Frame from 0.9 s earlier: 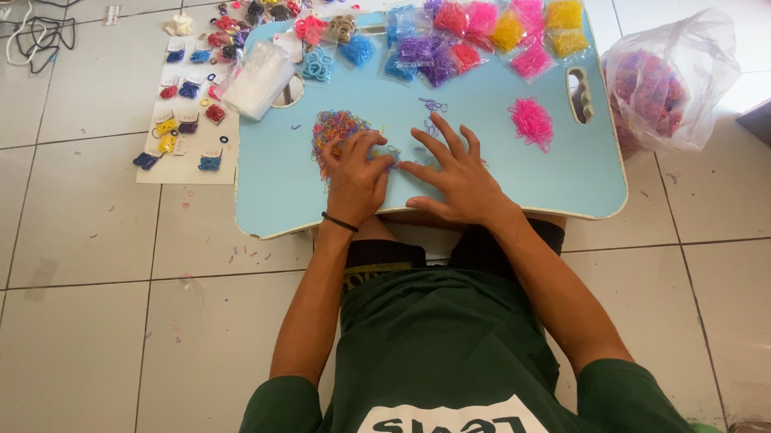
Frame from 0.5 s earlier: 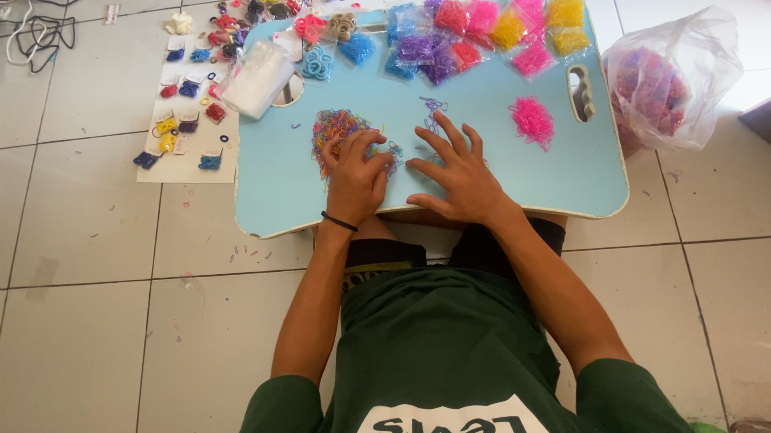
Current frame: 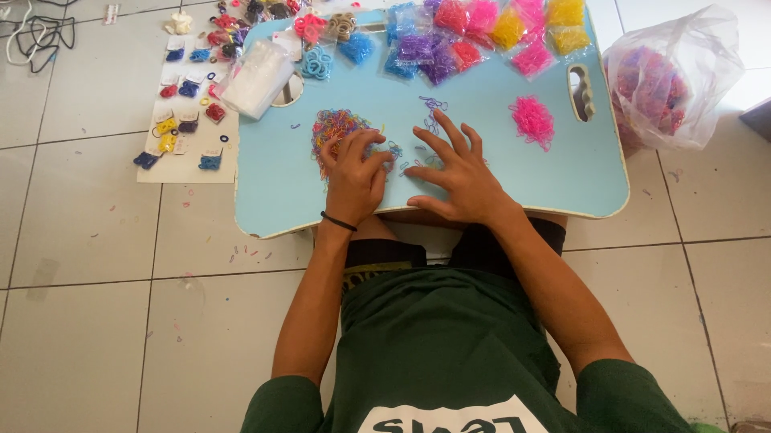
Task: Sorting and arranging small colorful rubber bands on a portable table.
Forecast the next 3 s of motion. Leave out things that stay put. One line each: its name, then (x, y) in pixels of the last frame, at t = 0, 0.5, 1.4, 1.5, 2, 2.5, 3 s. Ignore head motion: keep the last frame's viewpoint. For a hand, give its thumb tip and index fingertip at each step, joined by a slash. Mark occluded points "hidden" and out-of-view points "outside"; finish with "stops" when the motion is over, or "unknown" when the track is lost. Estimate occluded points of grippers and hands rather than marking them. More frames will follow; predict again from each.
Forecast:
left hand: (379, 162)/(391, 163) (382, 164)/(393, 169) (384, 171)/(396, 177) (384, 171)/(395, 177) (386, 171)/(396, 177) (387, 175)/(401, 180) (388, 177)/(406, 166)
right hand: (404, 205)/(408, 174) (405, 194)/(409, 160) (404, 210)/(406, 176) (404, 210)/(406, 176) (405, 206)/(410, 178) (408, 199)/(415, 181) (416, 179)/(421, 162)

